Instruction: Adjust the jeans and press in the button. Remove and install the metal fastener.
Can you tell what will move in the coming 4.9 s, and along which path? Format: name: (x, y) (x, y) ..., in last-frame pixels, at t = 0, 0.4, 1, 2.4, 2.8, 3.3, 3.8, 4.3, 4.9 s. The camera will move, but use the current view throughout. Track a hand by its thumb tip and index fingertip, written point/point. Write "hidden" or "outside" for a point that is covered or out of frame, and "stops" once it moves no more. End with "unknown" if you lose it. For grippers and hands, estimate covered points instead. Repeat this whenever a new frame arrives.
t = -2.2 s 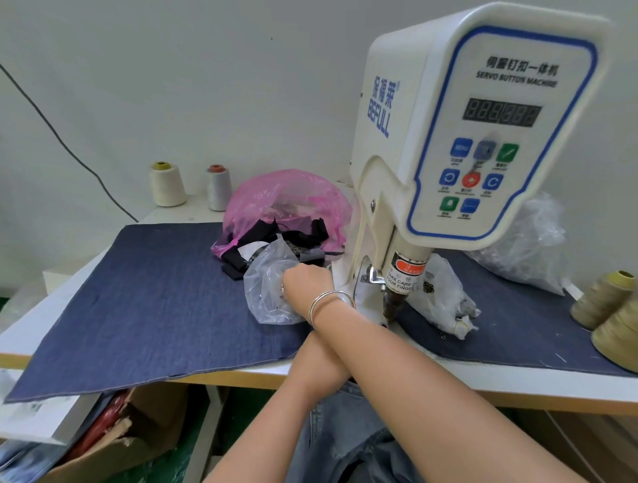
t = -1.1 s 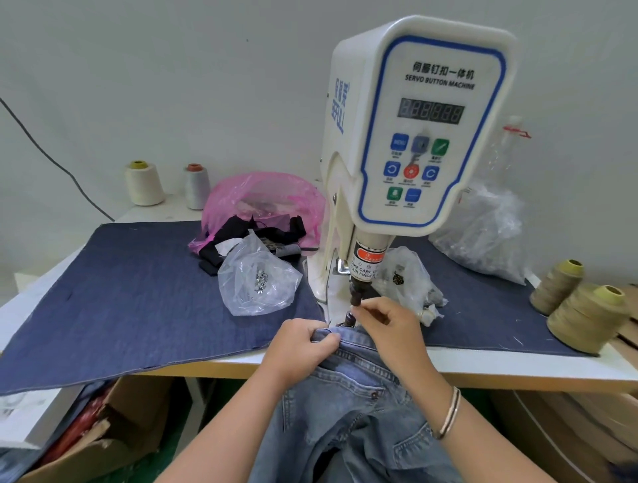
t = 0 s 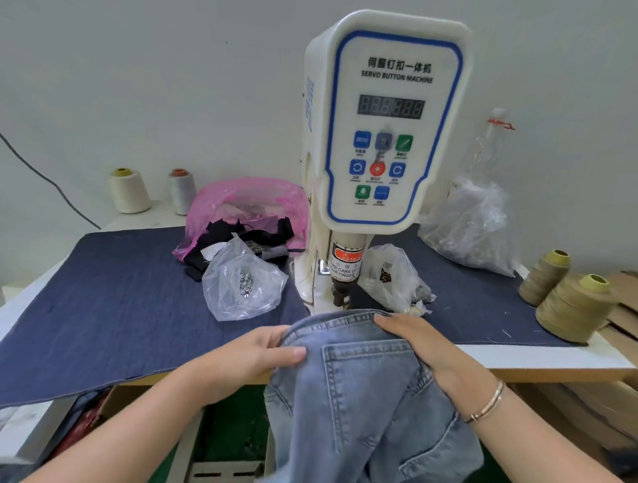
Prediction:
light blue denim jeans: (364, 398) (355, 393) (355, 396) (356, 400) (349, 412) (346, 418) (353, 421) (343, 424) (335, 428)
small brass rivet cap: hidden hidden hidden hidden hidden hidden (385, 274) (345, 303) (343, 306)
left hand: (311, 355)/(322, 353) (323, 297)/(321, 322) (317, 294)/(328, 317) (332, 327)/(319, 352) (313, 339)/(289, 358) stops
right hand: (368, 316)/(355, 325) (363, 296)/(356, 303) (363, 299)/(358, 305) (376, 291)/(403, 289) (389, 287)/(400, 284) (391, 284)/(391, 284) (382, 274)/(380, 276) (338, 308)/(336, 314) (341, 306)/(332, 306)

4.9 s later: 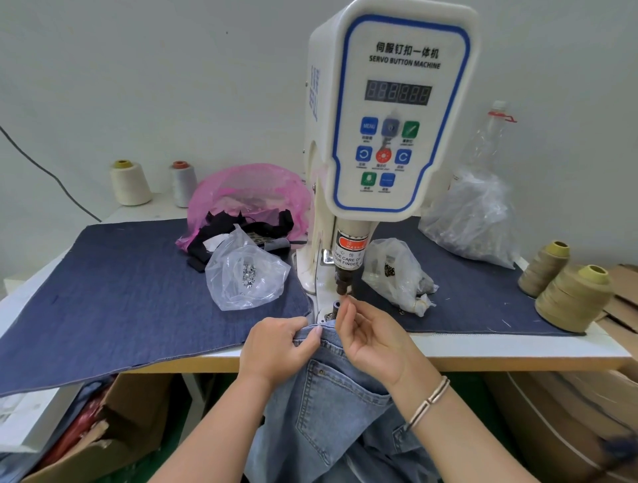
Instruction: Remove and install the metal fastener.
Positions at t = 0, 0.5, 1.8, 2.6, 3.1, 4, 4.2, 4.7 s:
light blue denim jeans: (339, 413) (327, 412) (321, 407) (338, 414) (343, 410) (333, 396) (323, 381) (336, 397)
small silver rivet tack: hidden hidden hidden (326, 331) (341, 301) hidden hidden hidden
left hand: (318, 328)/(289, 346) (315, 338)/(287, 353) (299, 343)/(291, 346) (318, 338)/(293, 349) (319, 334)/(289, 349) (325, 296)/(294, 321) (291, 267)/(279, 284) (324, 337)/(310, 338)
right hand: (345, 295)/(336, 294) (261, 270)/(250, 277) (255, 278)/(254, 271) (324, 330)/(323, 336) (340, 300)/(340, 301) (348, 380)/(360, 371) (352, 337)/(364, 352) (349, 304)/(345, 325)

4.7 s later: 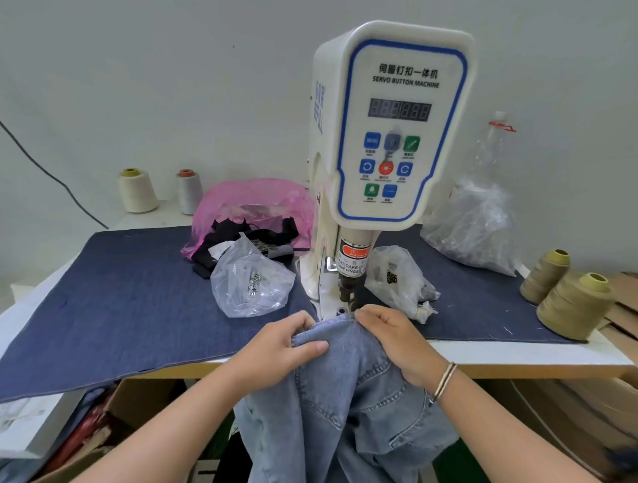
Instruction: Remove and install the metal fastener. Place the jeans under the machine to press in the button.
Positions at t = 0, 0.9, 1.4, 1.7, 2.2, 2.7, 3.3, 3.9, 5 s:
light blue denim jeans: (339, 403) (341, 392) (340, 395) (342, 397) (335, 410) (329, 408) (331, 412) (333, 412) (333, 417)
small brass rivet cap: hidden hidden hidden (343, 311) (321, 343) (320, 346) stops
small brass rivet cap: hidden hidden hidden hidden hidden hidden hidden (391, 265) (350, 300)
left hand: (327, 344)/(314, 344) (327, 317)/(317, 319) (325, 318)/(318, 320) (322, 318)/(317, 320) (310, 308)/(293, 332) (303, 312)/(288, 333) (304, 316)/(290, 334) stops
right hand: (352, 310)/(349, 331) (353, 302)/(353, 317) (355, 303)/(355, 316) (355, 303)/(355, 316) (362, 308)/(358, 319) (383, 282)/(386, 279) (388, 276)/(389, 279) (391, 262)/(390, 270) (347, 303)/(340, 304)

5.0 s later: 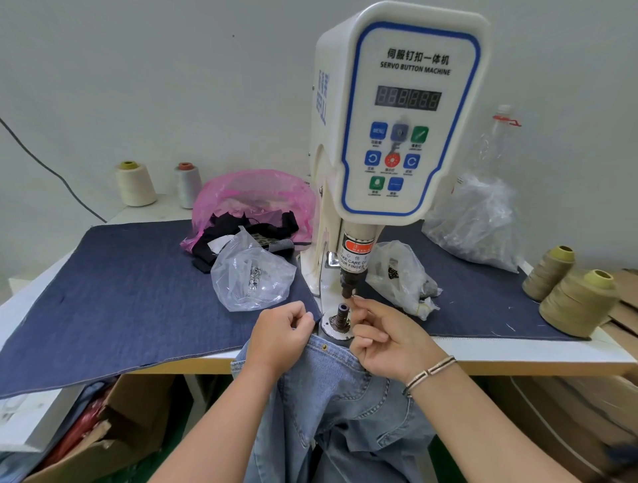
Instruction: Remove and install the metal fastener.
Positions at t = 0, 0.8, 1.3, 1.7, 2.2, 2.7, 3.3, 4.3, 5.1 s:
light blue denim jeans: (334, 413) (320, 405) (318, 405) (316, 406) (314, 407) (330, 414) (333, 412) (333, 413) (363, 373)
small silver rivet tack: hidden hidden hidden hidden (253, 268) (343, 309) (342, 302) (342, 301) hidden
right hand: (349, 299)/(342, 300) (257, 270)/(263, 283) (257, 273)/(253, 267) (258, 277)/(253, 272) (260, 264)/(260, 268) (342, 314)/(347, 311) (340, 299)/(354, 289) (341, 303)/(335, 302) (422, 279)/(408, 281)

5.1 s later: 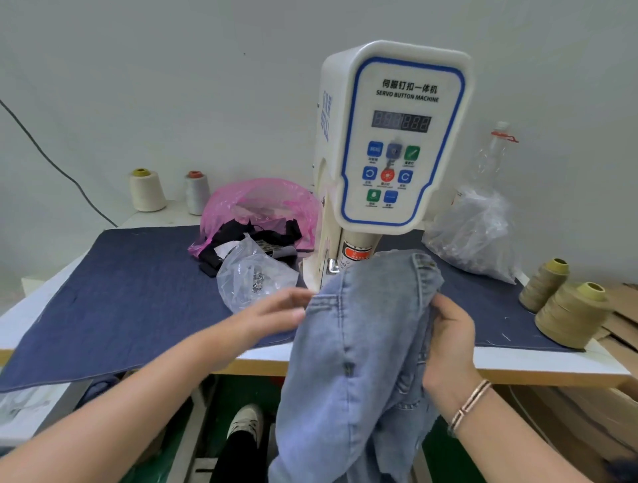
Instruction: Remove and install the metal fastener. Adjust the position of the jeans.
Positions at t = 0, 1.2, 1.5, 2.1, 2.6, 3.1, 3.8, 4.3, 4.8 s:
light blue denim jeans: (359, 373) (359, 396) (350, 396) (354, 399) (350, 393) (343, 381) (341, 386) (341, 389) (323, 397)
small brass rivet cap: hidden hidden hidden hidden hidden hidden hidden (341, 313) (309, 341)
left hand: (310, 311)/(326, 296) (350, 356)/(363, 354) (341, 328)/(308, 319) (333, 306)/(297, 323) (333, 291)/(323, 315) (331, 291)/(322, 310) (320, 308)/(319, 302) (328, 315)/(325, 302) (314, 310)/(306, 327)
right hand: (417, 286)/(404, 288) (407, 310)/(414, 300) (372, 350)/(386, 350) (385, 382)/(388, 371) (370, 341)/(362, 343) (372, 297)/(362, 309) (373, 298)/(367, 305) (374, 300)/(363, 307) (397, 283)/(392, 288)

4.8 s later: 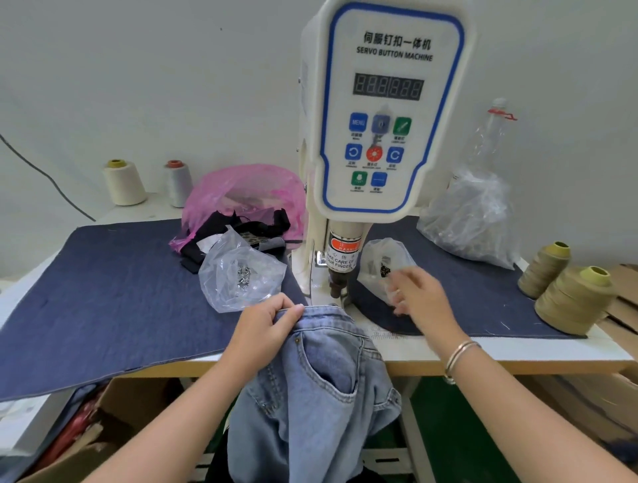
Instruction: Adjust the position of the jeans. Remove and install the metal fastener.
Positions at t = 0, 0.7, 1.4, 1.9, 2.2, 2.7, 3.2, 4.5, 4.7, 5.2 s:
light blue denim jeans: (314, 398) (308, 400) (311, 400) (310, 403) (308, 404) (297, 420) (296, 403) stops
small brass rivet cap: (298, 340) (302, 356) (302, 356) (302, 354) (302, 354) hidden hidden hidden hidden hidden
small brass rivet cap: hidden hidden (381, 264) (343, 291) (343, 290) hidden hidden hidden hidden hidden
small silver rivet tack: hidden hidden hidden hidden hidden hidden hidden hidden (244, 271) (254, 254)
left hand: (302, 306)/(295, 324) (311, 321)/(294, 339) (311, 321)/(293, 339) (312, 320)/(297, 338) (311, 320)/(298, 338) (293, 329)/(299, 339) (294, 332)/(293, 337) (293, 333)/(284, 341) (298, 330)/(287, 342) (305, 328)/(286, 343)
right hand: (390, 274)/(385, 279) (387, 270)/(386, 273) (378, 263)/(384, 272) (335, 293)/(336, 305) (335, 292)/(335, 304) (280, 298)/(265, 305) (249, 276)/(244, 272) (244, 267)/(244, 267) (248, 266)/(249, 270) (255, 255)/(253, 262)

